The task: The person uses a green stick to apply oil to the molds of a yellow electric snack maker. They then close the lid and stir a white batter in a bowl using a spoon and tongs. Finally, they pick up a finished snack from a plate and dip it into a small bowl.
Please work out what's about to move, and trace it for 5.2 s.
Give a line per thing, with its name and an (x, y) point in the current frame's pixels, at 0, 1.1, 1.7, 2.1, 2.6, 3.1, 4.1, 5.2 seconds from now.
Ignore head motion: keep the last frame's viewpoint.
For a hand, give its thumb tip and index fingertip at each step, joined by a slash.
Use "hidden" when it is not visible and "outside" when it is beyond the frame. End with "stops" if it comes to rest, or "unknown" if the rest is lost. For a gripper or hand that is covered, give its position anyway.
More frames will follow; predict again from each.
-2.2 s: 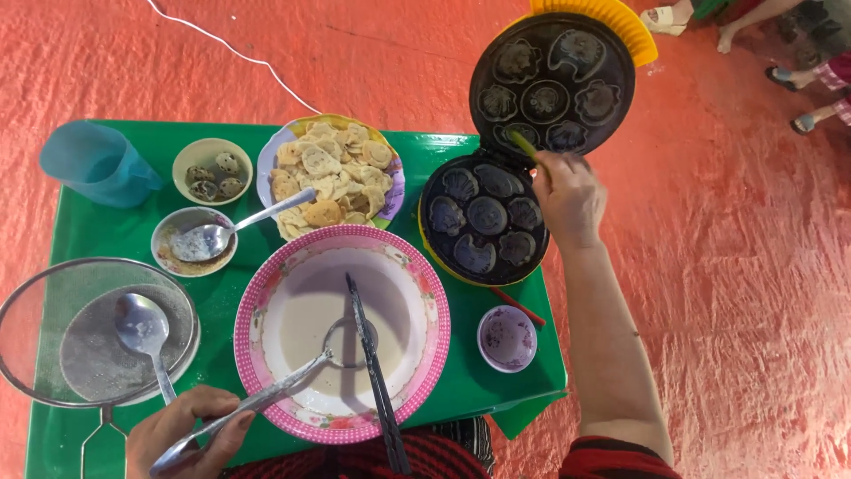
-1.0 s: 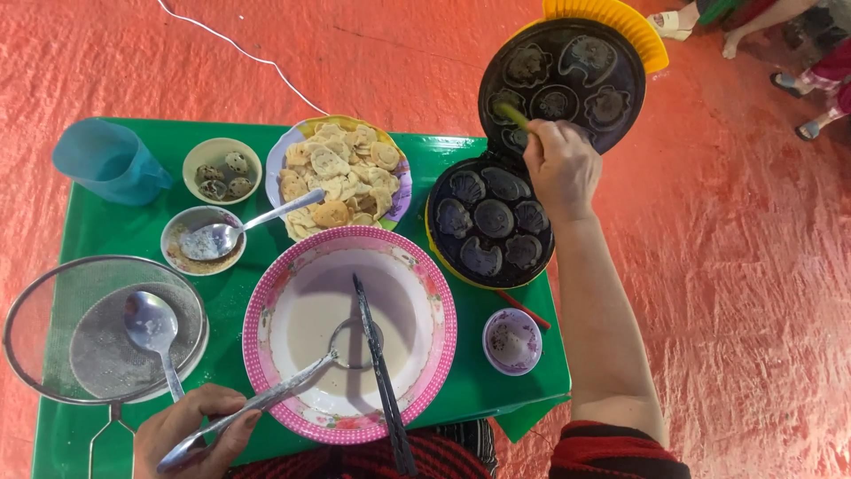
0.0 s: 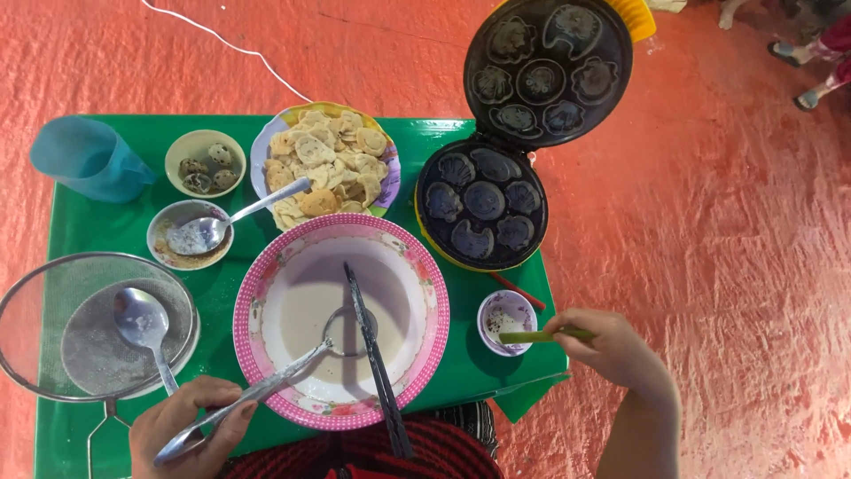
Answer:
green stalk oil brush: (545, 337) (548, 332) (594, 135) (591, 137) (517, 112) (539, 136) (523, 348) (509, 344)
right hand: (558, 338)/(546, 338) (562, 330)/(546, 334) (607, 148)/(597, 141) (605, 153)/(598, 142) (529, 123)/(524, 118) (548, 149)/(544, 143) (533, 367)/(551, 340) (641, 13)/outside

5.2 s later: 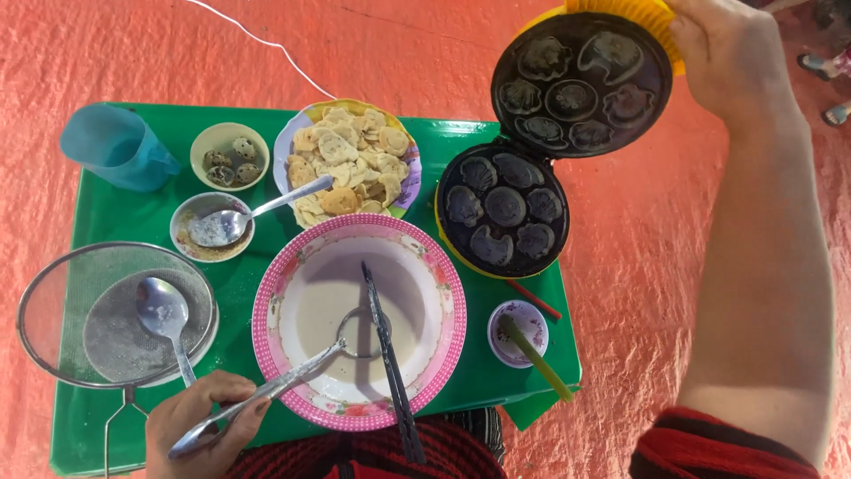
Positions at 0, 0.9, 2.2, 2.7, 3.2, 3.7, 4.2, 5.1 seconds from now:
yellow electric snack maker lid: (582, 81) (515, 190) (493, 208) stops
small metal ladle: (281, 382) (279, 378) (318, 390) (318, 345) (320, 343) (288, 340) (283, 353) (274, 389)
pair of black chopsticks: (391, 362) (391, 362) (420, 360) (448, 363) (446, 345) (469, 364) (518, 365) (507, 346)
left hand: (264, 402)/(249, 398) (261, 405)/(246, 399) (305, 415)/(297, 416) (310, 356)/(303, 365) (311, 354)/(317, 365) (281, 359)/(278, 368) (246, 351)/(253, 359) (251, 475)/(211, 462)
right hand: (680, 24)/outside (519, 255)/(516, 256) (419, 452)/(417, 413) (453, 393)/(448, 389) (451, 377)/(440, 366) (506, 399)/(490, 385) (591, 406)/(562, 392) (563, 414)/(541, 384)

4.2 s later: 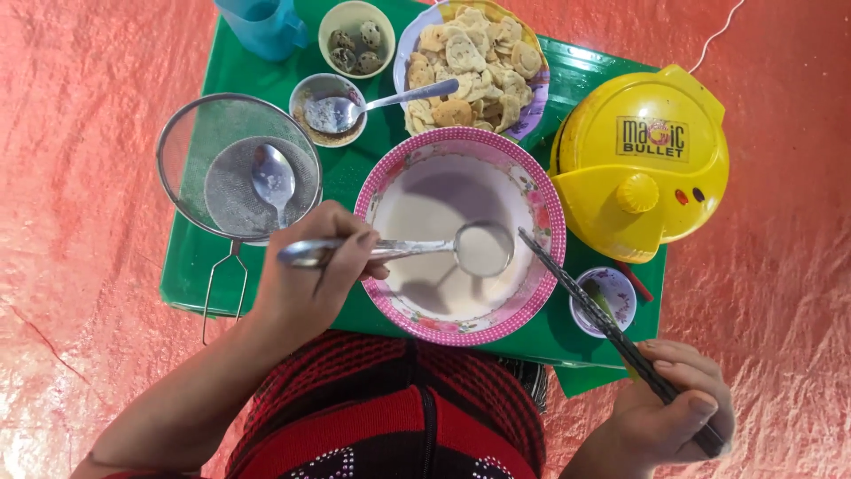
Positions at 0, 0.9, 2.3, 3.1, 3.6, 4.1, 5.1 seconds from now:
small metal ladle: (399, 249) (405, 275) (418, 248) (414, 244) (404, 262) (414, 264) (430, 232)
pair of black chopsticks: (612, 334) (604, 312) (554, 335) (541, 309) (535, 333) (539, 346) (543, 294)
left hand: (367, 236)/(369, 246) (371, 348)/(342, 323) (399, 235)/(392, 252) (404, 238)/(394, 258) (396, 243)/(379, 265) (404, 250)/(388, 270) (428, 234)/(416, 235)
right hand: (707, 397)/(664, 374) (670, 395)/(641, 360) (581, 358)/(570, 352) (549, 337)/(543, 324) (550, 357)/(538, 350) (561, 368)/(548, 359) (551, 307)/(540, 306)

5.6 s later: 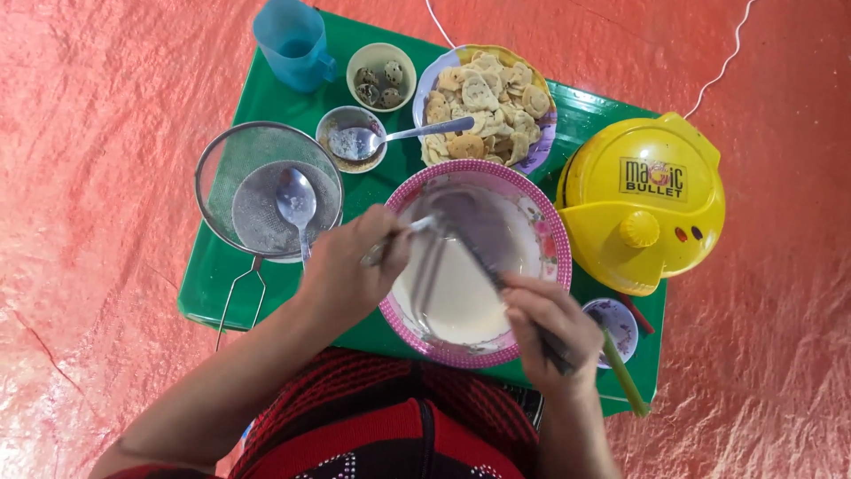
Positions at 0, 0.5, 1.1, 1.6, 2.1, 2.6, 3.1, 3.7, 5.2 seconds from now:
small metal ladle: (410, 229) (427, 256) (418, 244) (428, 254) (417, 250) (426, 264) (415, 271) (419, 254) (415, 252)
pair of black chopsticks: (504, 289) (552, 316) (515, 305) (540, 308) (534, 307) (555, 323) (555, 332) (543, 316) (552, 313)
left hand: (403, 240)/(395, 243) (423, 261)/(415, 261) (404, 260)/(405, 262) (414, 262)/(413, 271) (406, 252)/(397, 259) (412, 258)/(403, 271) (408, 270)/(409, 276) (404, 247)/(402, 261) (404, 257)/(399, 266)
right hand: (510, 312)/(506, 300) (562, 323)/(551, 316) (524, 325)/(516, 315) (546, 326)/(539, 318) (537, 322)/(528, 310) (570, 340)/(560, 324) (566, 349)/(558, 336) (550, 336)/(543, 323) (560, 330)/(554, 318)

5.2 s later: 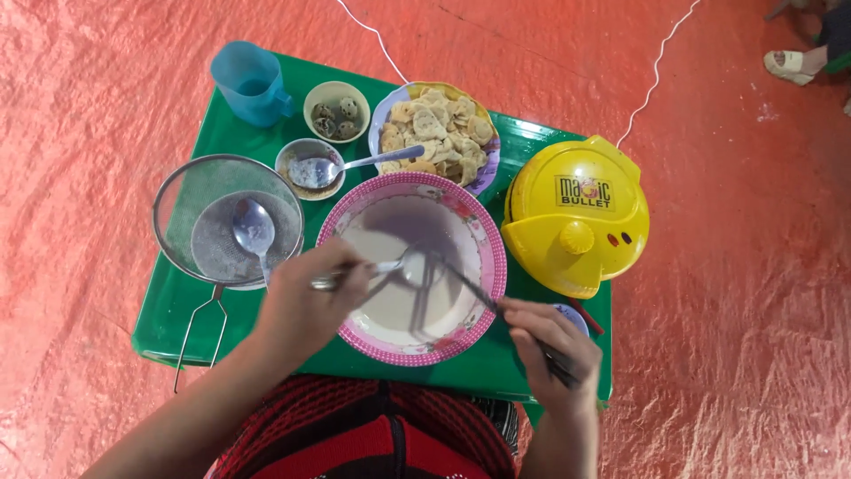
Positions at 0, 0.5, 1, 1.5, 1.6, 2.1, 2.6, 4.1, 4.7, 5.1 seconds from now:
small metal ladle: (378, 269) (351, 267) (366, 299) (358, 261) (349, 256) (364, 290) (336, 273) (345, 274) (327, 282) (384, 264)
pair of black chopsticks: (505, 315) (509, 313) (506, 317) (536, 310) (535, 312) (524, 320) (496, 335) (469, 345) (458, 341) (496, 323)
left hand: (367, 274)/(363, 283) (357, 305)/(360, 288) (351, 281)/(339, 305) (325, 245)/(329, 259) (319, 249)/(325, 258) (304, 402)/(306, 361) (311, 258)/(307, 282) (328, 253)/(334, 256) (313, 260)/(298, 285) (375, 262)/(364, 274)
right hand: (514, 330)/(507, 319) (520, 332)/(514, 320) (515, 331)/(510, 319) (568, 346)/(557, 328) (565, 344)/(556, 327) (556, 342)/(544, 327) (544, 379)/(529, 368) (488, 362)/(478, 353) (468, 361)/(456, 348) (502, 338)/(493, 322)

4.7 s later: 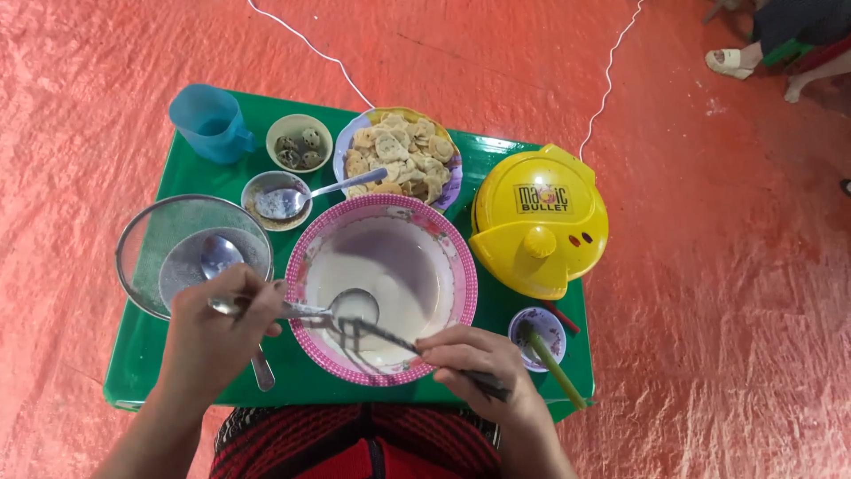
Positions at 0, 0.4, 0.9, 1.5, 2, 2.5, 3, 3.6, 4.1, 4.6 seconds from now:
small metal ladle: (295, 310) (351, 287) (352, 297) (386, 329) (384, 305) (390, 301) (442, 329) (443, 295) (445, 309) (418, 294)
pair of black chopsticks: (425, 354) (461, 333) (446, 327) (396, 342) (395, 343) (370, 291) (321, 278) (273, 263) (264, 287) (277, 327)
left hand: (279, 289)/(266, 316) (341, 286)/(332, 299) (363, 325)/(332, 325) (381, 375)/(374, 356) (385, 369)/(426, 345) (398, 354)/(401, 358) (332, 272)/(346, 275) (271, 243)/(270, 243) (251, 279)/(259, 277) (267, 323)/(280, 316)
right hand: (436, 372)/(425, 361) (467, 346)/(459, 331) (442, 346)/(438, 334) (386, 388)/(382, 364) (376, 380)/(385, 379) (375, 408)/(383, 405) (489, 345)/(486, 343) (454, 311)/(460, 311) (459, 328)/(458, 334) (420, 309)/(421, 314)

